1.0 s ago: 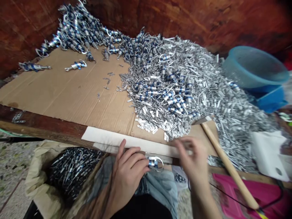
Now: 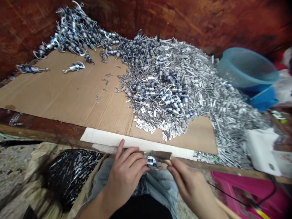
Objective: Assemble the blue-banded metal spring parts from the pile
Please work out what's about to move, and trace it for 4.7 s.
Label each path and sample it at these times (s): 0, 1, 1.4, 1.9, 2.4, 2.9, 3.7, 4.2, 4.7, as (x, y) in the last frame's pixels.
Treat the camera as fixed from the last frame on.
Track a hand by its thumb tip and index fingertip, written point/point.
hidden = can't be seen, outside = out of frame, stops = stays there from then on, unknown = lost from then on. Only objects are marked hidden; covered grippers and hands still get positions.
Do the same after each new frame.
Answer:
wooden-handled hammer: (196, 186) (225, 156) stops
blue-banded metal spring part: (151, 162) (136, 165) hidden hidden hidden hidden hidden hidden hidden
blue-banded metal spring part: hidden hidden hidden (140, 99) (151, 162) (155, 168) (155, 169) (153, 162) (153, 162)
small flat metal plate: hidden (175, 134) (176, 136) (181, 142) (155, 163) hidden hidden hidden hidden
left hand: (148, 163)/(149, 162) (127, 168)/(133, 164) (113, 168)/(114, 166) (141, 101)/(141, 98) (151, 164)/(154, 156) (150, 169)/(155, 169) (151, 168)/(155, 172) (152, 165)/(153, 156) (151, 164)/(152, 161)
right hand: (176, 165)/(169, 154) (176, 133)/(176, 133) (176, 139)/(176, 133) (181, 145)/(179, 141) (160, 166)/(156, 164) (165, 173)/(162, 174) (163, 167)/(158, 169) (160, 152)/(161, 150) (170, 139)/(167, 141)

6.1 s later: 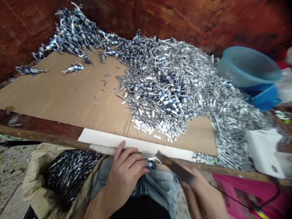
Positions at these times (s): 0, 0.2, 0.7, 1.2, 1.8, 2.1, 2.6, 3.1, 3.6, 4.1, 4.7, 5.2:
wooden-handled hammer: (189, 186) (186, 182) (229, 160) (222, 154) (222, 154) (222, 154) (222, 154) (222, 154) (222, 154) (222, 154) (222, 155) (199, 175)
blue-banded metal spring part: (151, 164) (151, 165) (153, 165) (154, 166) (153, 171) (152, 170) (151, 167) (151, 165) (150, 164) (148, 164) (150, 164) (151, 164)
small flat metal plate: (157, 137) (157, 137) (157, 137) (157, 141) (158, 172) hidden hidden hidden hidden hidden hidden hidden
left hand: (149, 166)/(150, 164) (149, 166)/(150, 164) (149, 166)/(153, 165) (151, 168)/(154, 163) (146, 171)/(149, 173) (148, 169)/(151, 176) (150, 168)/(152, 159) (149, 165)/(152, 158) (150, 166)/(148, 165) stops
right hand: (180, 182)/(172, 165) (176, 177)/(168, 160) (208, 131)/(211, 125) (161, 142)/(158, 145) (162, 172)/(159, 170) (162, 171)/(156, 168) (156, 161)/(154, 164) (162, 132)/(162, 134) (157, 158)/(149, 149) (154, 160)/(154, 161) (199, 130)/(205, 128) (182, 158)/(179, 152)

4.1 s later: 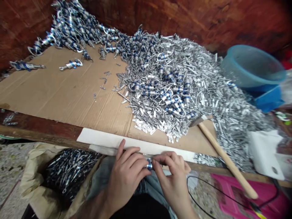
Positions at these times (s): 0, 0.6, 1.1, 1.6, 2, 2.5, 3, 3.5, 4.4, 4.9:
wooden-handled hammer: (223, 155) (224, 156) (202, 178) (199, 193) (210, 166) (230, 165) stops
blue-banded metal spring part: (149, 165) (151, 166) (152, 165) (152, 166) (152, 166) (155, 170) (153, 170) (151, 166) (155, 173) (154, 174)
small flat metal plate: hidden hidden hidden hidden hidden hidden (167, 140) (177, 142) (157, 178) hidden
left hand: (152, 166)/(149, 166) (153, 167)/(149, 168) (153, 168)/(149, 167) (153, 168)/(149, 167) (152, 168)/(150, 165) (152, 171)/(156, 169) (150, 172)/(153, 171) (149, 169)/(151, 168) (149, 172)/(154, 174) (149, 171)/(152, 177)
right hand: (156, 161)/(155, 162) (201, 131)/(208, 128) (185, 160)/(181, 153) (171, 174)/(164, 159) (194, 147)/(192, 137) (188, 134)/(188, 132) (172, 140)/(171, 141) (181, 144)/(182, 141) (161, 181)/(162, 180) (163, 176)/(158, 175)

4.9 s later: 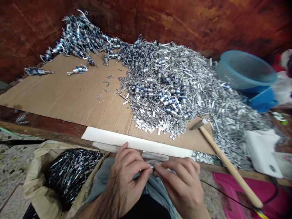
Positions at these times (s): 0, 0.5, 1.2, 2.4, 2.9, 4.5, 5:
wooden-handled hammer: (226, 161) (226, 161) (226, 161) (226, 161) (226, 161) (226, 161) (196, 179)
blue-banded metal spring part: (153, 167) (151, 166) (152, 161) stops
left hand: (148, 164)/(151, 170) (153, 171)/(152, 158) (148, 162)/(152, 155) (148, 161)/(151, 157) (148, 162)/(151, 158) (149, 163)/(153, 163) (150, 162)/(154, 161)
right hand: (161, 169)/(156, 167) (155, 159)/(155, 163) (162, 134)/(160, 135) (164, 164)/(156, 167) (162, 160)/(155, 162) (196, 130)/(204, 127) (179, 168)/(171, 158)

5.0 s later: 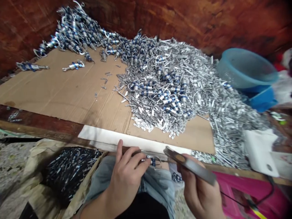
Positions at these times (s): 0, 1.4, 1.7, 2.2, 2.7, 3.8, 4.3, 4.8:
wooden-handled hammer: (196, 179) (225, 156) (222, 154) (221, 150) (224, 154) stops
blue-banded metal spring part: hidden hidden hidden (136, 83) (138, 135) (164, 160) (161, 157) (153, 162)
right hand: (179, 168)/(171, 158) (203, 127)/(204, 123) (204, 127)/(203, 123) (204, 126)/(204, 123) (179, 136)/(176, 139) (171, 166)/(171, 156) (169, 158)/(167, 157) (160, 159)/(156, 162)

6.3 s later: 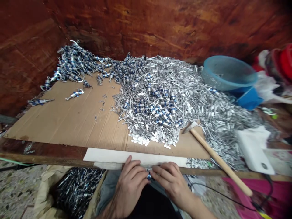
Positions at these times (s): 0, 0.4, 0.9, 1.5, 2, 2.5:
wooden-handled hammer: (217, 158) (217, 158) (221, 159) (178, 188) (217, 176) (221, 164)
right hand: (161, 177)/(150, 172) (169, 164)/(159, 160) (202, 140)/(203, 137) (173, 186)/(166, 170) (195, 156)/(193, 144) (171, 148)/(169, 149)

